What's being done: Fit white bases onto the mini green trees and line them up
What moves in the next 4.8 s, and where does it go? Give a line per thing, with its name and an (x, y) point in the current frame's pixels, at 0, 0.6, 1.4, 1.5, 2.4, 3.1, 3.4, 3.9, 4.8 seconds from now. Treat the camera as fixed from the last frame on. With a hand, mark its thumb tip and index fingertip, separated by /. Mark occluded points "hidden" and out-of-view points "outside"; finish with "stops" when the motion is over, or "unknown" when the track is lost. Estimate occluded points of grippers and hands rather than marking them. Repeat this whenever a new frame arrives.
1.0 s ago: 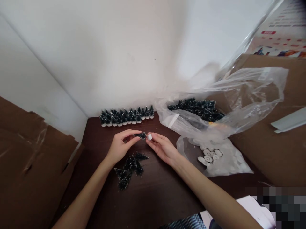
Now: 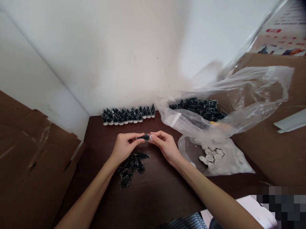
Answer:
mini green tree: (145, 137) (143, 134) (146, 134) (145, 134) (145, 137) (148, 142) (148, 143) (152, 132) (145, 118)
white round base: (151, 137) (147, 140) (145, 142) (145, 143) (145, 146) (146, 149) (145, 149) (149, 136) (143, 122)
left hand: (144, 139)/(145, 135) (142, 135)/(142, 125) (147, 146)/(146, 123) (147, 145)/(147, 124) (146, 145)/(147, 129) (146, 146)/(153, 135) (145, 145)/(154, 134) (136, 133)/(136, 124) (135, 134)/(137, 132)
right hand: (151, 136)/(151, 135) (147, 139)/(149, 139) (145, 143)/(149, 137) (144, 145)/(149, 137) (143, 148)/(148, 138) (146, 147)/(148, 146) (146, 149)/(147, 144) (150, 135)/(152, 133) (144, 121)/(144, 117)

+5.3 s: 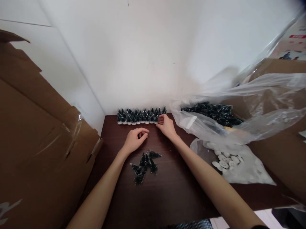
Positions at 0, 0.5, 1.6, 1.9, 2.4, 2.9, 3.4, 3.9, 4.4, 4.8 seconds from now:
white round base: hidden hidden hidden hidden hidden (201, 164) (191, 161) (180, 157) stops
white round base: hidden hidden (195, 157) (198, 159) (183, 165) (186, 174) stops
right hand: (157, 124)/(157, 117) (206, 158)/(202, 162) (201, 160)/(200, 157) (203, 169)/(199, 160) (200, 160)/(196, 154) (204, 165)/(198, 159) (210, 161)/(204, 155) (201, 156)/(198, 156) (213, 153)/(208, 142) (206, 155)/(206, 154)

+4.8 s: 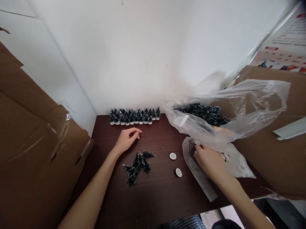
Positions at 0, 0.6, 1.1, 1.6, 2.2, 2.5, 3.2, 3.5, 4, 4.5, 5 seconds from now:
mini green tree: (148, 155) (148, 155) (148, 155) (148, 155) (148, 155) (148, 155) (148, 155) (148, 155) (147, 152) (149, 137) (150, 132)
white round base: hidden (195, 158) (192, 159) (191, 160) (192, 161) (195, 159) (154, 145) (151, 145) (158, 144) (158, 138) (160, 138)
left hand: (139, 132)/(141, 134) (139, 132)/(142, 133) (139, 132)/(141, 133) (139, 132)/(141, 133) (139, 132)/(141, 133) (139, 132)/(141, 133) (139, 132)/(142, 132) (141, 133)/(143, 133) (155, 157)/(153, 152) (151, 138)/(153, 137) (147, 130)/(147, 128)
right hand: (197, 153)/(197, 152) (199, 159)/(197, 158) (194, 161)/(191, 156) (193, 161)/(191, 160) (194, 162)/(191, 162) (198, 160)/(196, 161) (161, 144)/(160, 145) (152, 150)/(148, 143) (158, 146)/(153, 141) (156, 141)/(156, 136) (162, 133)/(157, 137)

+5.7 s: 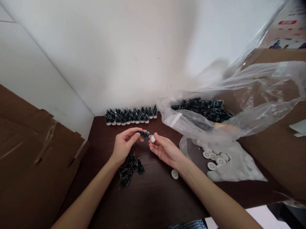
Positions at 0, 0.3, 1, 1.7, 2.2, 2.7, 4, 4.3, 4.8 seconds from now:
mini green tree: (144, 134) (144, 135) (145, 134) (145, 134) (146, 136) (147, 136) (147, 140) (149, 133) (152, 117)
white round base: (153, 139) (152, 139) (152, 138) (153, 138) (152, 139) (152, 141) (146, 147) (148, 140) (152, 122)
left hand: (141, 133)/(142, 130) (141, 134)/(142, 130) (141, 133)/(142, 131) (141, 134)/(142, 131) (141, 135)/(143, 132) (142, 135)/(145, 132) (147, 146)/(152, 125) (145, 142)/(135, 117) (135, 131)/(129, 119)
right hand: (153, 133)/(150, 138) (153, 133)/(151, 138) (153, 133)/(150, 138) (153, 133)/(150, 137) (152, 136)/(151, 139) (151, 137)/(152, 140) (145, 148)/(147, 144) (147, 140)/(149, 136) (153, 121)/(153, 118)

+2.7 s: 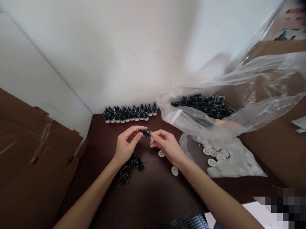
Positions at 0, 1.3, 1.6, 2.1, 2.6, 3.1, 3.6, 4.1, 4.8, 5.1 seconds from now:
mini green tree: (146, 134) (147, 138) (149, 131) (152, 114) stops
white round base: (152, 138) (146, 145) (148, 138) (151, 119) stops
mini green tree: (140, 165) (140, 165) (140, 165) (140, 165) (140, 165) (140, 165) (140, 165) (140, 165) (140, 165) (145, 154)
white round base: (161, 153) (161, 153) (161, 153) (161, 153) (161, 153) (161, 153) (161, 153) (161, 153) (155, 141) (157, 139)
large clear plastic bag of mini trees: (222, 101) (222, 101) (222, 101) (222, 101) (220, 102) (226, 100) (225, 99) (226, 95) stops
left hand: (142, 133)/(145, 129) (147, 143)/(151, 123) (144, 139)/(135, 114) (134, 129)/(128, 116) (135, 129)/(130, 117) (134, 129)/(129, 117) (134, 128)/(129, 117) (138, 131)/(140, 127) (142, 150)/(143, 148) (145, 164)/(147, 151)
right hand: (151, 134)/(152, 137) (145, 145)/(147, 142) (147, 137)/(149, 133) (152, 118)/(152, 115) (152, 123)/(152, 113) (178, 111)/(184, 96) (179, 110)/(189, 100) (155, 134)/(156, 134) (154, 142)/(153, 138) (156, 142)/(152, 138)

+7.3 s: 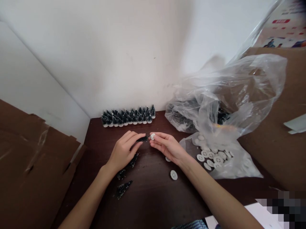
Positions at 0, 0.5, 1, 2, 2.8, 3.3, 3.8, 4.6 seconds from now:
mini green tree: (142, 139) (143, 137) (142, 137) (141, 143) (148, 150) (149, 144) (156, 135) (157, 117)
white round base: (153, 136) (152, 137) (150, 141) (145, 148) (148, 158) (148, 152) (153, 140) (154, 121)
left hand: (141, 142)/(146, 135) (140, 141)/(146, 133) (140, 142)/(142, 128) (144, 148)/(149, 132) (146, 157)/(155, 134) (145, 152)/(153, 132) (140, 140)/(136, 122) (135, 135)/(135, 125)
right hand: (152, 136)/(151, 135) (151, 139)/(150, 135) (149, 144)/(149, 138) (145, 149)/(144, 145) (144, 149)/(142, 146) (148, 147)/(148, 143) (153, 138)/(155, 135) (153, 118)/(155, 116)

